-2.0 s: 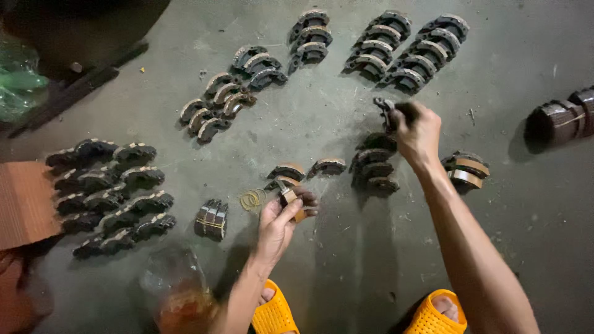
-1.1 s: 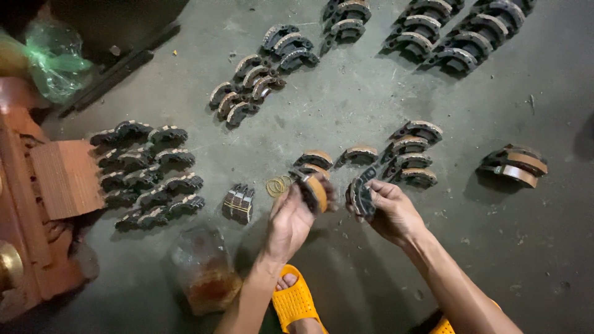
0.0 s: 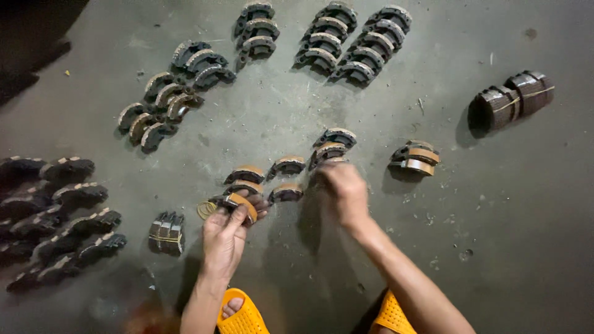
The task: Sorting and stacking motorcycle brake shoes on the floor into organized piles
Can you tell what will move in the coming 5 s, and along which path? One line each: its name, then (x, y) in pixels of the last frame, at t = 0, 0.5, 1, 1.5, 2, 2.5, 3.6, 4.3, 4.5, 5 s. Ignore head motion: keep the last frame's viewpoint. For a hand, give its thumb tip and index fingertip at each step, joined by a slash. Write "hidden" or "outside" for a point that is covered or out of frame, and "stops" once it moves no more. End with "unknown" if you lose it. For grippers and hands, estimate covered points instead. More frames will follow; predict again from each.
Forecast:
curved brake shoe with tan lining: (239, 204) (253, 205) (236, 212) (219, 221) (215, 220) (217, 221) (214, 222) (214, 228) (225, 229) (238, 214)
curved brake shoe with tan lining: (329, 150) (326, 150) (328, 168) (261, 211) (250, 216) (254, 214) (252, 216) (255, 222) (264, 222) (320, 176)
curved brake shoe with tan lining: (327, 164) (327, 164) (327, 164) (327, 164) (321, 163) (286, 179) (275, 168) stops
curved brake shoe with tan lining: (333, 177) (333, 177) (333, 177) (333, 177) (333, 177) (333, 177) (287, 199) (301, 205) (303, 212) (346, 174)
left hand: (243, 210)/(246, 192) (251, 212)/(258, 192) (258, 214)/(250, 202) (240, 217)/(229, 207) (232, 214)/(221, 211) (230, 212)/(223, 210) (226, 215)/(222, 214) (234, 223)/(223, 221) (250, 221)/(236, 235) (191, 217)/(234, 195)
right hand: (319, 179)/(318, 168) (339, 155)/(333, 138) (309, 174)/(317, 166) (276, 219)/(279, 207) (328, 165)/(328, 150) (298, 187)/(303, 179) (289, 211)/(293, 193) (288, 221)/(286, 207) (268, 237)/(269, 211) (345, 170)/(343, 164)

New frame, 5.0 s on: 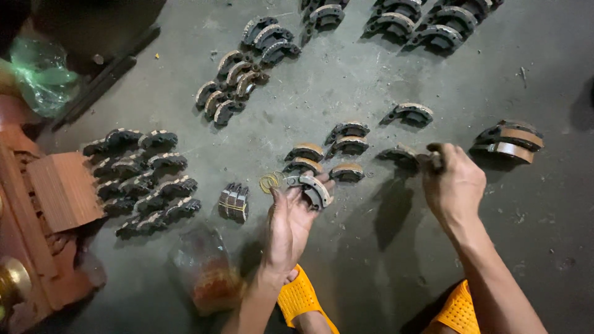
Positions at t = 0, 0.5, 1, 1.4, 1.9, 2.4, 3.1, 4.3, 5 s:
curved brake shoe with tan lining: (314, 190) (310, 189) (330, 199) (324, 198) (321, 193) (328, 198) (312, 198) stops
curved brake shoe with tan lining: (401, 156) (401, 156) (401, 156) (401, 156) (374, 187) (353, 195) (335, 195) stops
curved brake shoe with tan lining: (433, 161) (359, 171) (343, 198) (335, 195) (332, 189) (340, 196) (323, 196) stops
curved brake shoe with tan lining: (410, 113) (410, 113) (410, 113) (410, 113) (410, 113) (410, 113) (412, 155) (345, 193) (345, 194)
left hand: (272, 188)/(310, 171) (325, 192)/(329, 181) (351, 212)/(331, 225) (351, 206)/(338, 218) (351, 197)/(347, 193) (365, 207)/(351, 207) (347, 209)/(337, 200) (340, 211)/(334, 202) (338, 208)/(331, 205)
right hand: (432, 157)/(431, 150) (354, 192)/(366, 165) (337, 216)/(347, 199) (364, 198)/(365, 190) (363, 206)/(378, 188) (352, 215)/(356, 201) (408, 165)/(424, 156) (346, 204)/(344, 190) (345, 206)/(343, 190)

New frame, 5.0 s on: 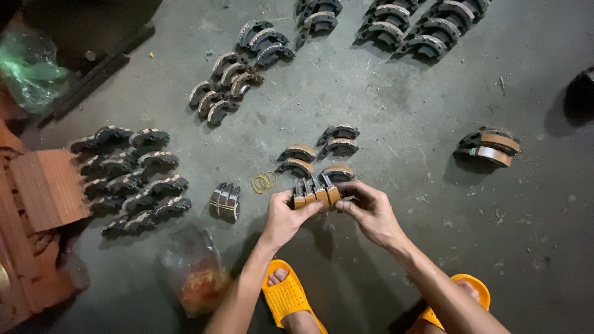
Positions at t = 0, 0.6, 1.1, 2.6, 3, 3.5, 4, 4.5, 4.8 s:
curved brake shoe with tan lining: (299, 198) (296, 202) (291, 203) (272, 202) (272, 202) (280, 204) (280, 210) (297, 215) (297, 218)
curved brake shoe with tan lining: (321, 193) (320, 195) (318, 193) (295, 214) (302, 211) (313, 208) (376, 200) (350, 207) (379, 199)
curved brake shoe with tan lining: (310, 195) (307, 197) (302, 197) (283, 205) (282, 204) (293, 204) (294, 207) (318, 204) (350, 192)
curved brake shoe with tan lining: (332, 191) (334, 194) (332, 192) (350, 200) (354, 200) (341, 208) (388, 198) (361, 205) (390, 196)
left hand: (327, 207)/(320, 204) (296, 176)/(310, 188) (283, 173)/(304, 182) (291, 231)/(297, 207) (295, 227)/(295, 204) (323, 218)/(312, 214) (270, 198)/(301, 185) (276, 189)/(320, 180) (279, 187)/(321, 180)
right hand: (334, 205)/(332, 190) (335, 187)/(330, 183) (332, 181)/(327, 183) (354, 232)/(340, 190) (364, 233)/(344, 202) (317, 240)/(330, 195) (359, 224)/(359, 188) (323, 228)/(337, 208) (353, 216)/(364, 197)

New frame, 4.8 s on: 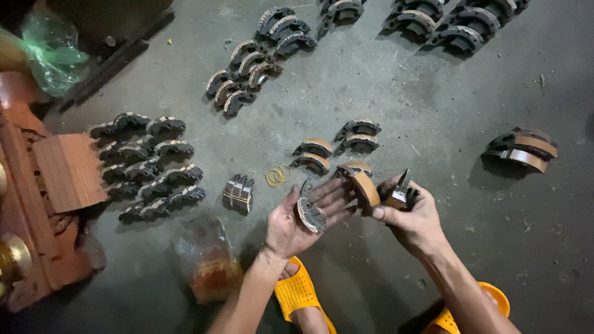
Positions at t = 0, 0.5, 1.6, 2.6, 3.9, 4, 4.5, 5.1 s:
curved brake shoe with tan lining: (309, 212) (326, 187) (324, 112) stops
curved brake shoe with tan lining: (396, 198) (405, 194) (421, 195) (363, 196) hidden hidden hidden hidden
curved brake shoe with tan lining: (359, 143) (359, 143) (359, 143) (359, 143) (370, 146) (366, 146) (344, 166) (301, 164)
curved brake shoe with tan lining: (365, 188) (377, 185) (390, 181) (420, 194) (451, 155) stops
curved brake shoe with tan lining: (408, 196) (418, 193) (432, 198) (379, 202) (416, 210) stops
left hand: (292, 180)/(336, 174) (279, 182)/(323, 167) (384, 182)/(377, 169) (382, 191)/(378, 186) (385, 207)/(387, 201) (365, 197)/(362, 184) (327, 186)/(324, 160) (300, 158)/(311, 158)
right hand: (368, 213)/(380, 194) (375, 204)/(389, 190) (390, 203)/(408, 187) (416, 200)/(421, 180) (390, 156)/(391, 131) (370, 157)/(387, 141) (347, 190)/(351, 162) (354, 158)/(357, 149)

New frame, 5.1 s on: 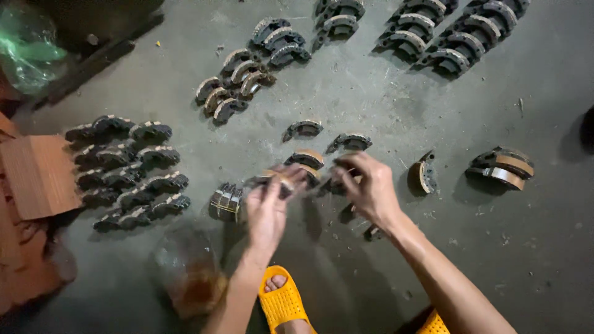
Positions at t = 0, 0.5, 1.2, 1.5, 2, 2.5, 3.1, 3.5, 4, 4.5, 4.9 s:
curved brake shoe with tan lining: (277, 183) (266, 201) (275, 199) (263, 197) (268, 199) (266, 208) (250, 205) (259, 204) (271, 204) (282, 200) (292, 205)
curved brake shoe with tan lining: (305, 173) (305, 171) (285, 197) (276, 194) (283, 189) (282, 199) (261, 206) (271, 205) (289, 199) (327, 189) (329, 187)
curved brake shoe with tan lining: (305, 159) (305, 159) (314, 155) (310, 160) (296, 183) (296, 193) (272, 212) (286, 214) (307, 203) (350, 187) (352, 184)
left hand: (276, 173)/(287, 172) (280, 191)/(279, 195) (287, 195)/(287, 189) (286, 191)/(282, 188) (300, 204)/(291, 199) (307, 213)/(296, 206) (247, 204)/(271, 203) (262, 209)/(291, 184) (298, 191)/(304, 194) (245, 192)/(282, 177) (244, 204)/(293, 188)
right hand: (330, 173)/(333, 164) (312, 189)/(322, 170) (328, 167)/(331, 155) (316, 177)/(324, 162) (303, 201)/(301, 187) (301, 209)/(299, 195) (313, 229)/(302, 214) (286, 236)/(288, 198) (287, 232)/(302, 201) (349, 183)/(350, 200) (347, 184)/(344, 193)

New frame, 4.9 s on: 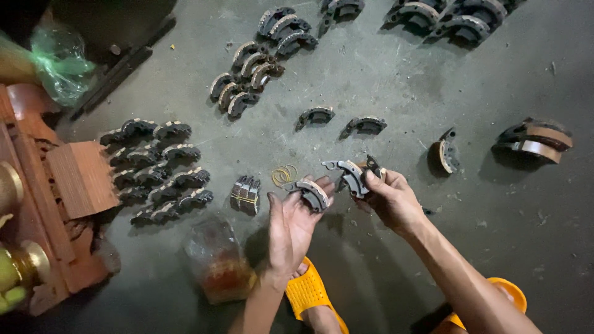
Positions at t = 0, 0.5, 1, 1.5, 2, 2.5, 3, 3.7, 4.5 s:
curved brake shoe with tan lining: (311, 194) (310, 204) (319, 200) (315, 213) (317, 202) (321, 201) (303, 187) (293, 204) (301, 195)
curved brake shoe with tan lining: (350, 176) (346, 182) (333, 188) (327, 197) (325, 194) (329, 192) (314, 182) (306, 197) (315, 195)
curved brake shoe with tan lining: (374, 173) (369, 176) (358, 185) (343, 206) (355, 179) (339, 182) (327, 178) (320, 191) (328, 193)
curved brake shoe with tan lining: (365, 125) (365, 125) (365, 125) (365, 125) (365, 125) (362, 131) (355, 161) (331, 190) (336, 190)
left hand: (265, 195)/(313, 177) (308, 200)/(314, 186) (310, 199)/(316, 195) (304, 197)/(318, 193) (330, 195)/(324, 190) (328, 195)/(322, 189) (337, 182)/(326, 183) (324, 209)/(304, 204) (322, 206)/(324, 199)
right hand: (368, 172)/(366, 182) (360, 176)/(374, 195) (344, 190)/(347, 195) (330, 209)/(334, 191) (366, 191)/(361, 173) (369, 145)/(366, 118) (358, 176)/(369, 160) (338, 206)/(343, 200) (336, 208)/(343, 194)

